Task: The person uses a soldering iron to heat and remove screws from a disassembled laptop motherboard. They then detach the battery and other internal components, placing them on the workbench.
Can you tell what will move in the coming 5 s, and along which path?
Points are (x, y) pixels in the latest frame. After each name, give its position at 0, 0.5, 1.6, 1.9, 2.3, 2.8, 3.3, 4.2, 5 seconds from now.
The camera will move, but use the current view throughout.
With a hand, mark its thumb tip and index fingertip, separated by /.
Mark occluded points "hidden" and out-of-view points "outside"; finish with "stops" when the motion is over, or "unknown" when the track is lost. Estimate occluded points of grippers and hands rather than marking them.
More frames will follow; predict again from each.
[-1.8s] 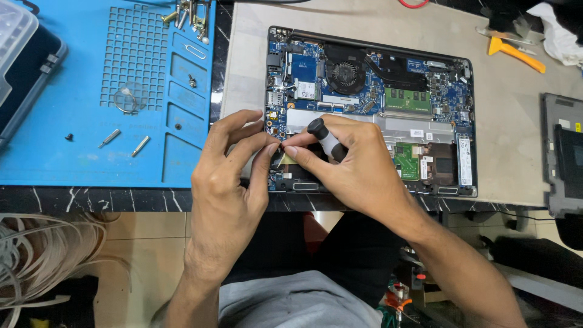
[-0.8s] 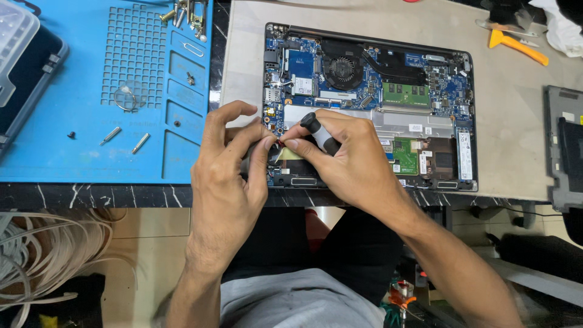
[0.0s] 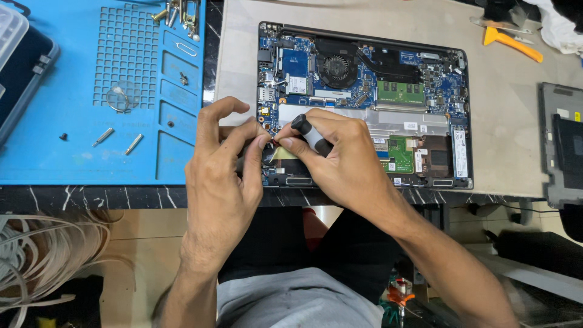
black and gray precision screwdriver: (318, 143) (318, 142) (317, 143) (318, 142) (316, 142) (316, 141) (310, 139) (337, 127) (383, 101)
left hand: (261, 136)/(264, 134) (262, 136)/(264, 136) (254, 136)/(261, 140) (266, 143)/(267, 138) (263, 139)/(265, 136) (256, 140)/(262, 140) (248, 139)/(252, 134) (275, 152)/(272, 154) (354, 201)/(326, 139)
right hand: (281, 140)/(280, 139) (281, 138)/(280, 138) (281, 139)/(281, 138) (281, 138)/(282, 139) (281, 137)/(282, 138) (279, 139)/(282, 142) (266, 151)/(284, 147) (295, 117)/(287, 113) (411, 53)/(390, 53)

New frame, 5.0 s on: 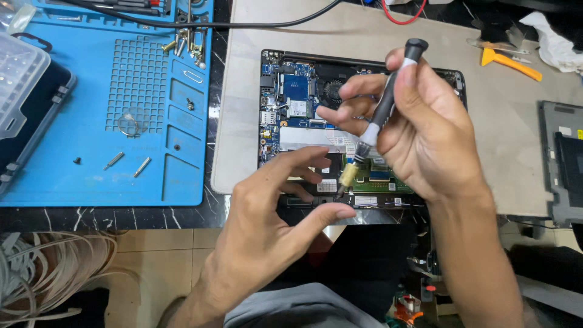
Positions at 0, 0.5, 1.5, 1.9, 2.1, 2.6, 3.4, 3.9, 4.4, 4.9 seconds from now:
black and gray precision screwdriver: (380, 116) (367, 135) (386, 147) (396, 147) (404, 144) (439, 153) (451, 178) (441, 170) (432, 164) (431, 161)
left hand: (353, 212)/(325, 152) (308, 156)/(303, 133) (344, 154)/(335, 142) (343, 156)/(347, 147) (355, 155)/(355, 143) (401, 163)/(402, 147) (417, 199)/(422, 178) (396, 189)/(391, 192) (387, 174)/(381, 161) (379, 162)/(394, 160)
right hand: (405, 72)/(386, 71) (400, 136)/(398, 117) (387, 157)/(381, 140) (394, 156)/(394, 136) (401, 152)/(402, 135) (427, 159)/(430, 142) (458, 185)/(432, 165) (439, 176)/(428, 159) (423, 172)/(418, 156) (418, 170)/(415, 154)

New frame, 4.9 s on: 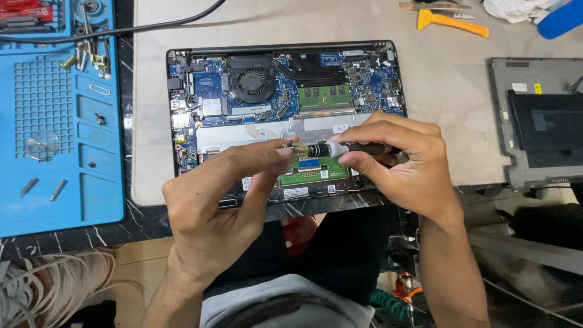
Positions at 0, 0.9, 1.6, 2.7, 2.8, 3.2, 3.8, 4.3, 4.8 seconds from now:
black and gray precision screwdriver: (344, 149) (454, 136) (429, 124) stops
left hand: (276, 159)/(285, 156) (351, 166)/(354, 160) (206, 147)/(207, 133) (145, 153)/(140, 97) (150, 152)/(141, 96) (149, 154)/(143, 96) (149, 147)/(144, 95) (145, 147)/(144, 94) (148, 152)/(144, 93)
right hand: (338, 159)/(337, 142) (449, 142)/(466, 131) (360, 116)/(359, 115) (192, 165)/(191, 156) (188, 167)/(187, 158) (198, 180)/(196, 159) (198, 107)/(196, 97) (189, 107)/(199, 101) (193, 88)/(187, 80)

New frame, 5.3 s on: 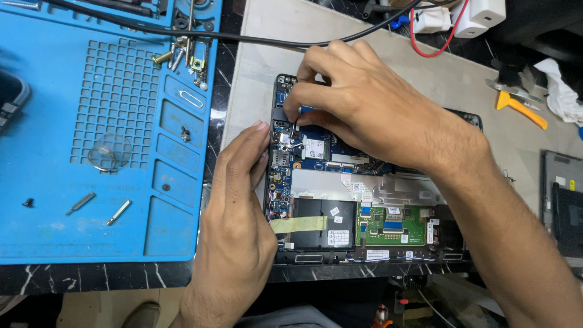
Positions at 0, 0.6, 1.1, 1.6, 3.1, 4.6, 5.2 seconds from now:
left hand: (244, 188)/(269, 131) (242, 194)/(268, 133) (242, 194)/(268, 133) (244, 193)/(269, 134) (241, 196)/(267, 132) (232, 196)/(240, 130) (234, 204)/(244, 131)
right hand: (309, 117)/(297, 113) (298, 121)/(300, 125) (309, 85)/(308, 82) (310, 91)/(300, 90) (297, 101)/(301, 97) (294, 211)/(284, 203) (288, 213)/(292, 198)

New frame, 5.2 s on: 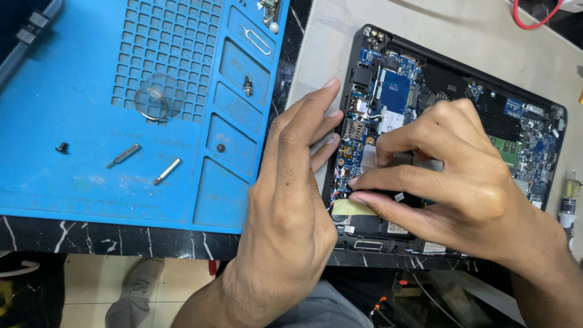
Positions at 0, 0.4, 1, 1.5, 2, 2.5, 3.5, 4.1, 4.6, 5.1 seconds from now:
black and gray precision screwdriver: hidden hidden hidden hidden hidden hidden outside (582, 281) outside outside
left hand: (297, 180)/(335, 92) (301, 173)/(337, 95) (307, 157)/(336, 97) (308, 153)/(334, 96) (305, 158)/(335, 94) (346, 156)/(371, 114) outside (560, 294)/(550, 279) (512, 256)/(516, 223) (362, 95)/(460, 31)
right hand: (352, 196)/(360, 179) (350, 203)/(349, 183) (367, 205)/(356, 193) (371, 212)/(370, 200) (365, 218)/(366, 202) (464, 188)/(482, 180) outside (574, 283)/outside outside outside

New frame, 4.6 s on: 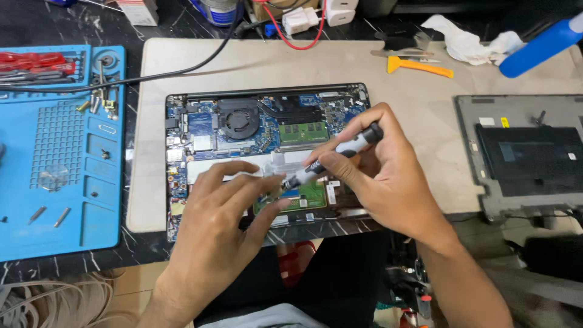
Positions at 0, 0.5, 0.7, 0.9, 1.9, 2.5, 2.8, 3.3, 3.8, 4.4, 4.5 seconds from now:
black and gray precision screwdriver: (321, 165) (294, 66) (307, 58) (321, 61) (351, 54) (363, 64) (356, 63) (346, 44) (414, 103) (448, 188) (445, 191)
left hand: (287, 203)/(280, 178) (166, 134)/(211, 77) (180, 131)/(219, 82) (208, 111)/(222, 86) (169, 108)/(193, 74) (153, 119)/(180, 66) (156, 113)/(182, 69) (172, 102)/(185, 71) (273, 163)/(271, 123) (374, 230)/(374, 184) (374, 226)/(375, 183)
right hand: (323, 154)/(344, 141) (288, 43)/(316, 34) (308, 27)/(337, 27) (325, 28)/(352, 27) (360, 20)/(380, 24) (379, 29)/(394, 30) (370, 29)/(388, 30) (355, 7)/(379, 16) (427, 75)/(457, 77) (451, 169)/(483, 176) (450, 173)/(481, 177)

